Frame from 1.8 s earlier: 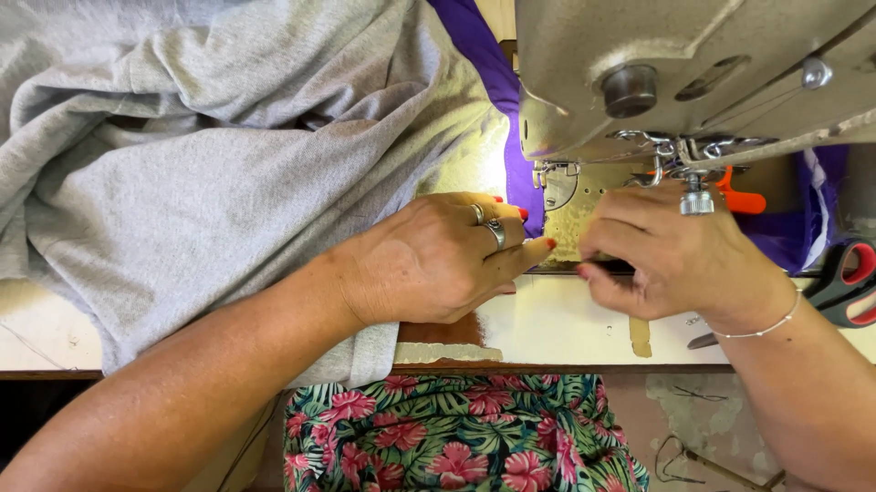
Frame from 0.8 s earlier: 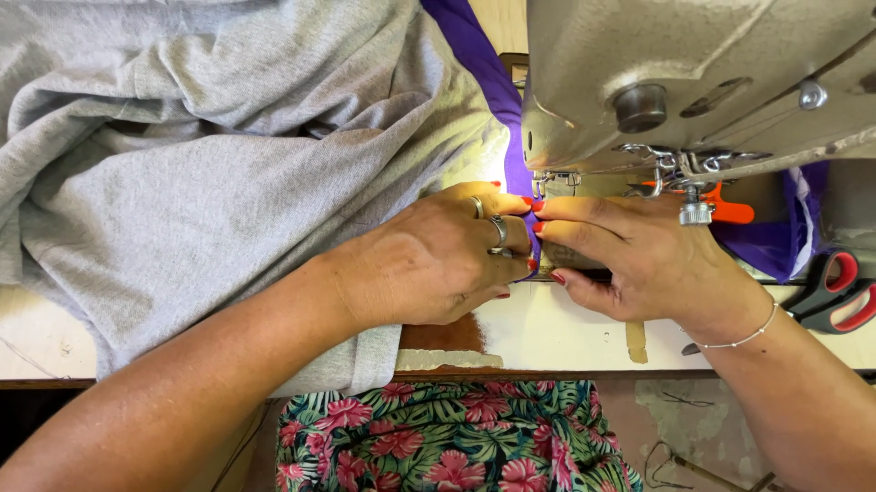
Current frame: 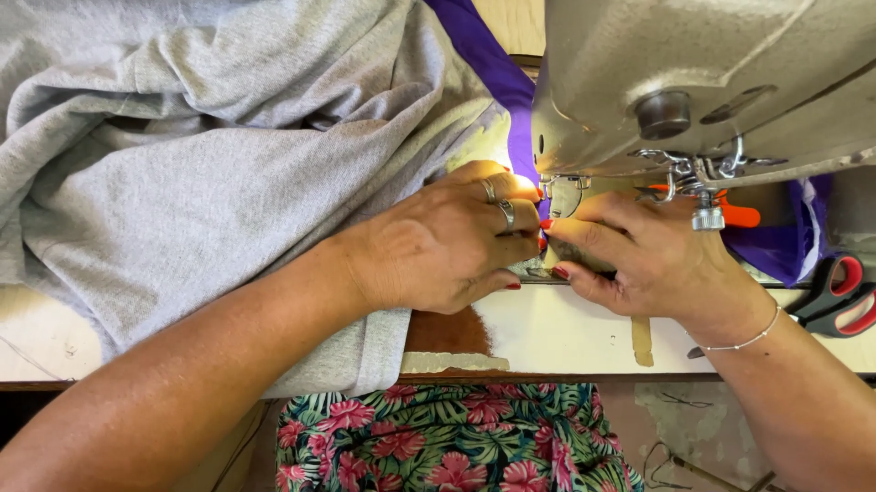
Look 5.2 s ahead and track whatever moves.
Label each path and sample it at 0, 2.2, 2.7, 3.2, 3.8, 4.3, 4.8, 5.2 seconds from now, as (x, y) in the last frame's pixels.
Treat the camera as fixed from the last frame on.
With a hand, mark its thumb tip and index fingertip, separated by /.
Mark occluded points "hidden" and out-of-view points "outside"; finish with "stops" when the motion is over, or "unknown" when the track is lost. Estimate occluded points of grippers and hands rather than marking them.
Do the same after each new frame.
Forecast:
grey garment with purple trim: (244, 157) (205, 166) (203, 161) (175, 96) (196, 108) (150, 144) (129, 260) (132, 268)
left hand: (519, 281)/(536, 248) (548, 241)/(523, 129) (547, 244)/(526, 98) (521, 64)/outside (517, 103)/(517, 85) (472, 187)/(489, 181) (417, 397)/(423, 392) (479, 367)/(459, 308)

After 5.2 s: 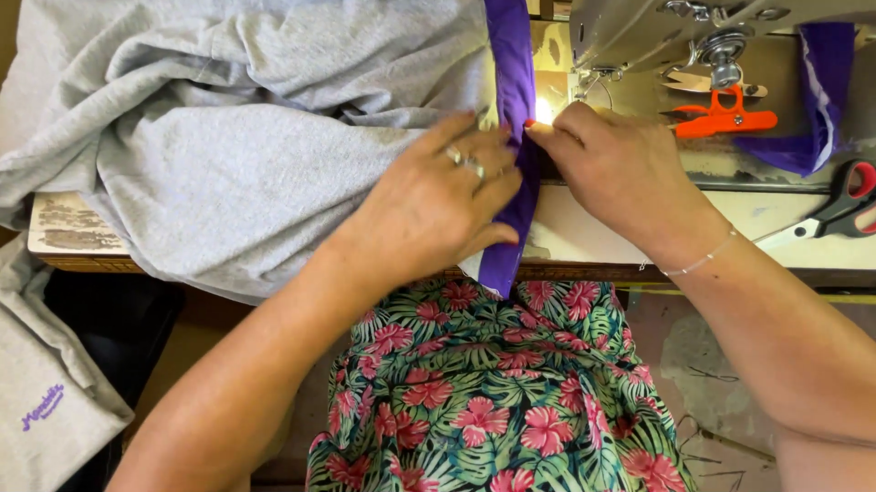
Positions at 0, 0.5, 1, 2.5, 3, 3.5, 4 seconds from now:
grey garment with purple trim: (260, 137) (280, 141) (282, 135) (317, 133) (322, 120) (315, 114) (317, 110)
orange thread snips: (720, 120) (720, 120) (720, 120) (720, 120) (701, 113) (621, 169) (578, 170)
left hand: (529, 238)/(512, 184) (523, 258)/(527, 144) (522, 259)/(523, 136) (543, 173)/(553, 154) (541, 128)/(542, 138) (547, 138)/(556, 142) (548, 142)/(557, 149)
right hand: (567, 140)/(540, 129) (607, 171)/(595, 172) (599, 167)/(593, 176) (611, 186)/(598, 185) (726, 132)/(722, 107) (625, 182)/(613, 148) (565, 182)/(578, 161)

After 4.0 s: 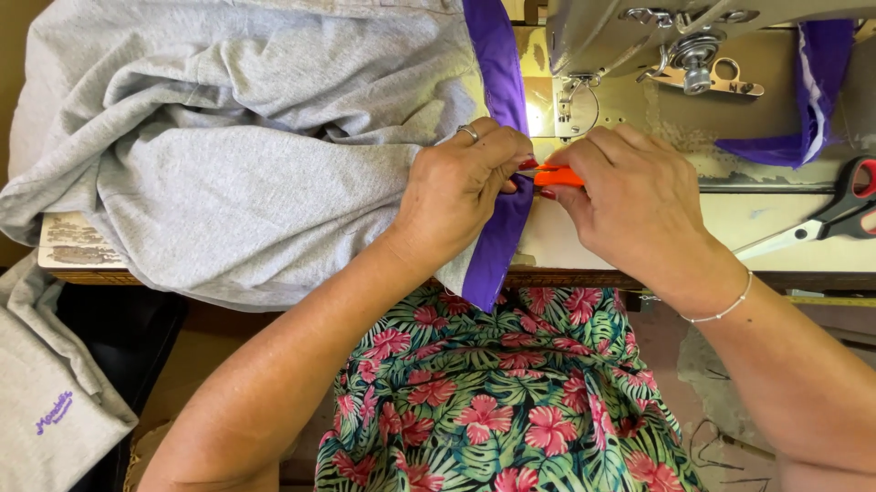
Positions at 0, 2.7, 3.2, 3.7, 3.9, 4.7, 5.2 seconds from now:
grey garment with purple trim: (260, 144) (247, 246) (247, 246) (295, 107) (305, 104) outside outside
orange thread snips: (560, 176) hidden hidden (831, 75) (776, 80) (812, 89) (812, 89)
left hand: (520, 153)/(530, 159) (276, 383)/(255, 373) (302, 404)/(263, 398) (356, 289)/(281, 268) (307, 285)/(316, 294) (531, 148)/(566, 133) (537, 222)/(564, 149)

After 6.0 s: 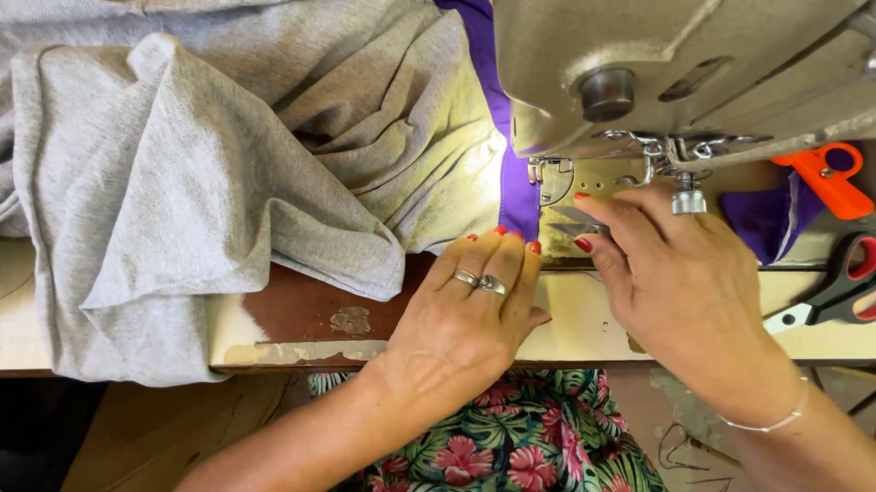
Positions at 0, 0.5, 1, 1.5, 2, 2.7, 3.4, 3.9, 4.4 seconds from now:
grey garment with purple trim: (246, 157) (244, 160) (244, 155) (240, 158) (231, 161) (230, 170) (277, 208) (231, 223) (248, 262)
silver metal thread snips: (586, 224) (592, 215) (566, 210) (560, 198) (563, 196) (580, 199) (589, 263) (550, 361) (594, 296)
left hand: (558, 305)/(537, 248) (552, 283)/(537, 249) (553, 282)/(543, 244) (549, 275)/(544, 243) (546, 276)/(541, 243) (548, 288)/(544, 250) (543, 252)/(527, 209) (519, 286)/(525, 200) (572, 405)/(542, 289)
right hand: (599, 236)/(586, 201) (604, 218)/(602, 192) (567, 220)/(576, 191) (556, 209)/(571, 184) (560, 203)/(577, 183) (578, 220)/(592, 185) (621, 261)/(599, 237) (530, 307)/(527, 309) (543, 337)/(599, 257)

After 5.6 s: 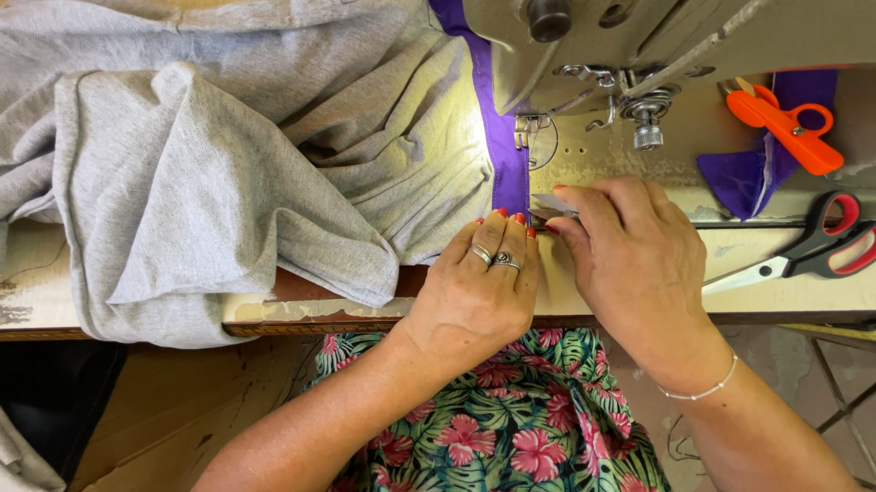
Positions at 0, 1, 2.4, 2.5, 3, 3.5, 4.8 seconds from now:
silver metal thread snips: (556, 208) (553, 218) (543, 187) (561, 184) (567, 193) (549, 189) (561, 195)
left hand: (526, 253)/(532, 234) (526, 256)/(529, 242) (519, 243)/(525, 242) (515, 240)/(519, 244) (518, 247)/(521, 243) (523, 244)/(525, 243) (521, 233)/(530, 228)
right hand: (559, 212)/(563, 193) (553, 225)/(564, 202) (542, 200)/(551, 173) (555, 196)/(560, 169) (568, 200)/(571, 173) (547, 199)/(557, 174) (564, 200)/(571, 181)

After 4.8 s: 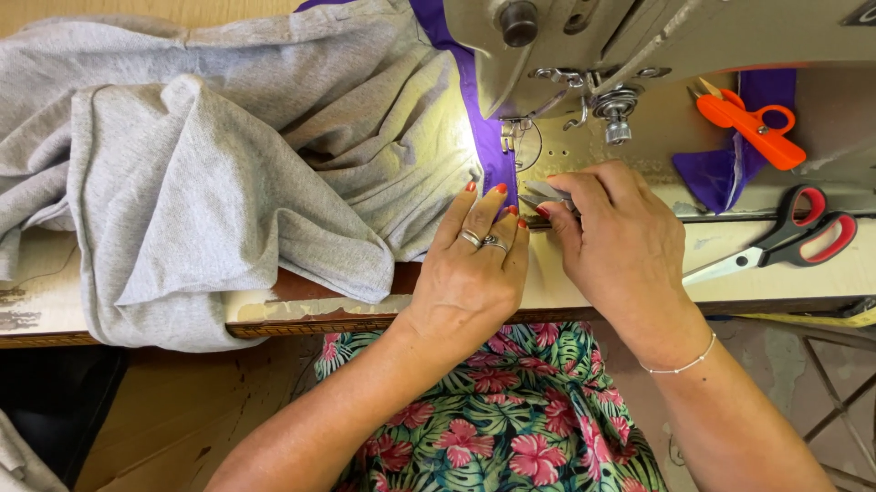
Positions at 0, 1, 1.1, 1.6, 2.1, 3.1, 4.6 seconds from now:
silver metal thread snips: (549, 195) (538, 187) (537, 186) (538, 189) (534, 182) (530, 183) (538, 181)
left hand: (512, 230)/(520, 226) (503, 229)/(512, 245) (501, 227)/(510, 245) (520, 234)/(515, 255) stops
right hand: (551, 201)/(558, 182) (544, 195)/(549, 175) (542, 195)/(549, 177) (541, 196)/(547, 181) (531, 187)/(546, 171) (532, 195)/(542, 174) (536, 188)/(550, 173)

